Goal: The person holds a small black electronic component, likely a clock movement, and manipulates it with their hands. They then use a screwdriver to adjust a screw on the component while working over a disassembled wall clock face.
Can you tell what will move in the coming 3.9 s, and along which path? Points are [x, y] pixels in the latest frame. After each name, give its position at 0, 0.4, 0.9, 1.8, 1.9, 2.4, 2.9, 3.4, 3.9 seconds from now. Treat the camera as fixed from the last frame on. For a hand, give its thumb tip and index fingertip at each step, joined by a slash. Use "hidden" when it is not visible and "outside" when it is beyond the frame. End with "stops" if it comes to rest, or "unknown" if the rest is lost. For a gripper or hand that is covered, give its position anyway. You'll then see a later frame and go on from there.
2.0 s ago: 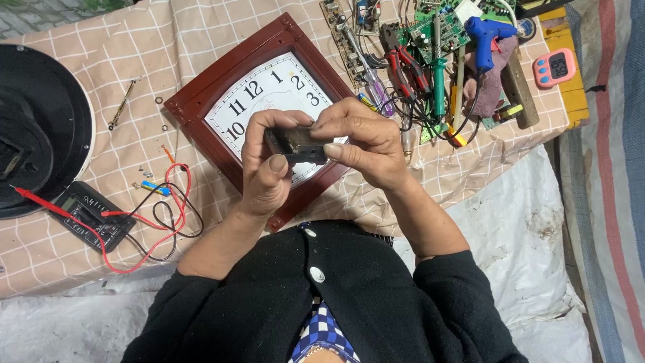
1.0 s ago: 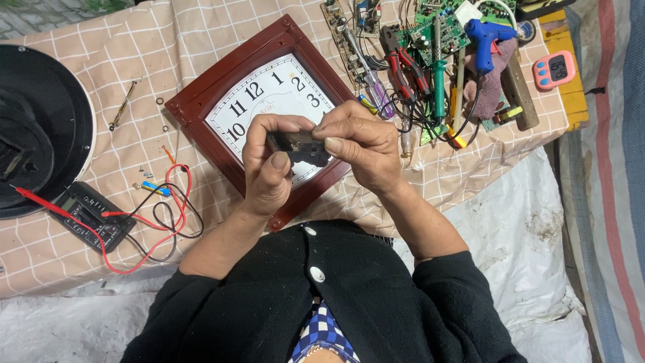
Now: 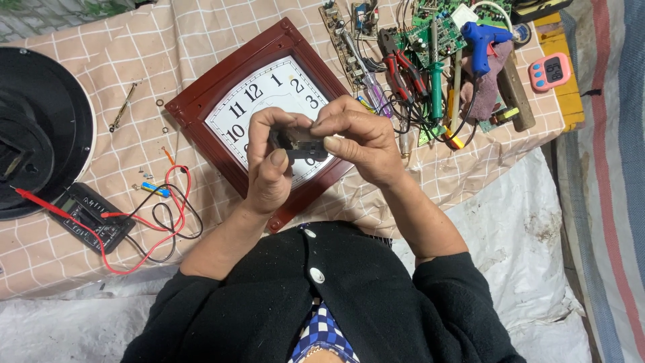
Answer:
small black clock movement: [299, 143] [301, 142] [302, 126] [303, 120] [303, 119] [304, 122] [300, 115] [302, 116] [304, 120]
left hand: [280, 151]/[288, 119] [286, 162]/[277, 93] [281, 138]/[288, 91] [281, 134]/[282, 87] [282, 136]/[282, 88] [280, 135]/[285, 88] [278, 126]/[280, 86] [281, 128]/[283, 87] [287, 132]/[291, 88]
right hand: [325, 144]/[314, 133] [322, 166]/[311, 135] [316, 152]/[312, 119] [316, 144]/[318, 101] [317, 144]/[320, 100] [328, 137]/[329, 95] [315, 142]/[323, 95] [316, 145]/[324, 98] [316, 149]/[320, 99]

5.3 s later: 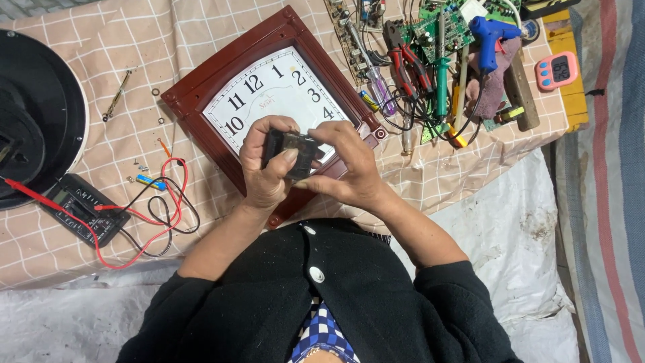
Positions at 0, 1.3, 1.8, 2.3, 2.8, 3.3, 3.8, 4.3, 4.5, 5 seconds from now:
small black clock movement: [292, 154] [293, 135] [297, 138] [311, 154] [311, 155] [312, 148] [313, 137] stops
left hand: [304, 154]/[290, 129] [294, 135]/[294, 109] [292, 130]/[308, 111] [307, 144]/[333, 124] [311, 144]/[337, 127] [307, 132]/[338, 120] [280, 118]/[329, 110] [281, 113]/[323, 112] [275, 114]/[323, 117] [268, 108]/[326, 120]
right hand: [297, 183]/[310, 131] [293, 179]/[317, 142] [318, 165]/[315, 151] [321, 167]/[312, 134] [322, 164]/[321, 140] [324, 160]/[325, 139] [322, 153]/[325, 132] [324, 149]/[319, 125] [329, 138]/[319, 127] [328, 139]/[321, 130]

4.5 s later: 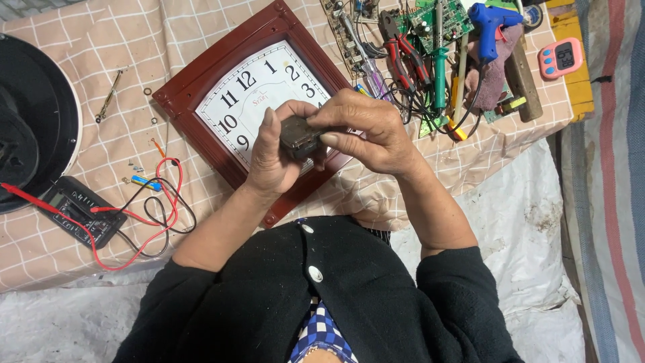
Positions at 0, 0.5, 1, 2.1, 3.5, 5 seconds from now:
left hand: [264, 113]/[315, 114] [257, 107]/[319, 117] [256, 109]/[320, 119] [274, 137]/[322, 120] [279, 143]/[323, 124] [277, 144]/[316, 119]
right hand: [319, 137]/[309, 125] [319, 138]/[312, 129] [316, 135]/[316, 126] [320, 129]/[318, 127] [321, 150]/[319, 130] [320, 155]/[312, 132]

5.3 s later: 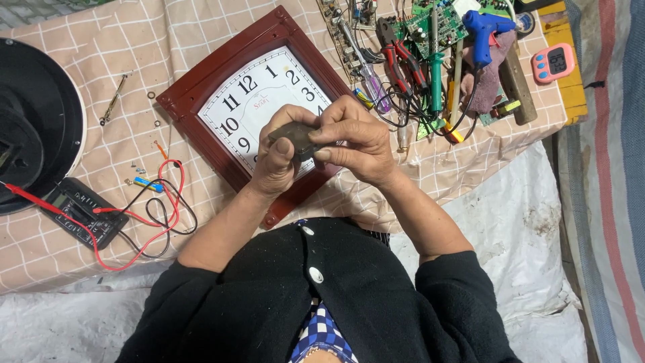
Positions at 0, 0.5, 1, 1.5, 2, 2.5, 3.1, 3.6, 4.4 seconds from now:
small black clock movement: [298, 139] [301, 134] [308, 125] [307, 118] [315, 113] [313, 114] [299, 105] [302, 113] [304, 135]
left hand: [283, 139]/[310, 119] [276, 113]/[311, 108] [293, 112]/[311, 98] [299, 115]/[305, 92] [305, 105]/[306, 97] [307, 107]/[302, 106] [300, 103]/[297, 90] [298, 101]/[293, 103] [302, 118]/[307, 107]
right hand: [317, 155]/[313, 138] [319, 149]/[316, 130] [326, 124]/[324, 119] [317, 121]/[320, 89] [326, 100]/[314, 81] [323, 96]/[302, 79] [318, 108]/[302, 79] [316, 106]/[296, 81] [319, 119]/[299, 106]

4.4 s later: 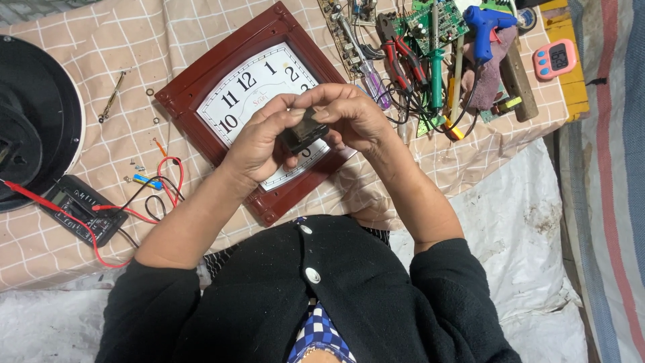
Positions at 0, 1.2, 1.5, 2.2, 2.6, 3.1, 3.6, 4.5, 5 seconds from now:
small black clock movement: [304, 131] [308, 147] [309, 149] [302, 148] [302, 149] [299, 150] [298, 147] [298, 145] [303, 144]
left hand: [302, 113]/[307, 103] [299, 121]/[324, 117] [287, 158]/[323, 130] [293, 167]/[315, 126] [297, 173]/[316, 124] [290, 167]/[312, 126] stops
right hand: [319, 115]/[299, 101] [316, 157]/[312, 130] [316, 159]/[313, 132] [316, 155]/[306, 133] [323, 154]/[312, 131] [322, 154]/[310, 130] [319, 153]/[309, 128] [320, 149]/[309, 127] [313, 161]/[305, 123]

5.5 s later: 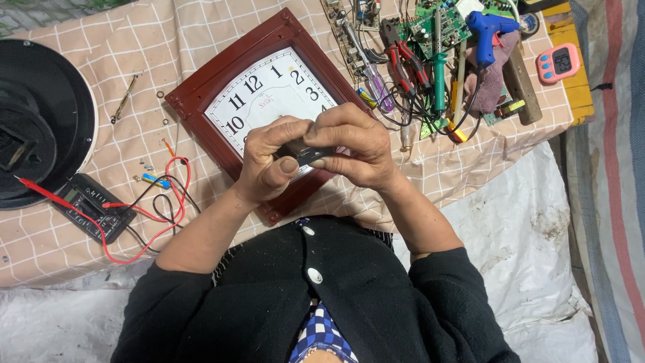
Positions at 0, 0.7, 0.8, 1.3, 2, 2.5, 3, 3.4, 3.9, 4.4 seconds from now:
small black clock movement: [304, 151] [304, 138] [304, 139] [304, 141] [304, 144] [301, 137] [297, 134] [300, 134] [292, 127] [295, 128]
left hand: [296, 162]/[315, 134] [296, 151]/[301, 117] [295, 145]/[298, 124] [293, 147]/[298, 129] [290, 150]/[298, 131] [304, 156]/[296, 125] [295, 149]/[288, 123] [288, 144]/[293, 120] [278, 153]/[284, 93] [279, 148]/[288, 93]
right hand: [310, 163]/[306, 139] [308, 151]/[308, 125] [307, 152]/[308, 126] [306, 153]/[309, 127] [305, 154]/[308, 131] [307, 148]/[307, 130] [306, 147]/[308, 124] [309, 149]/[313, 126] [309, 157]/[309, 132] [308, 160]/[314, 110]

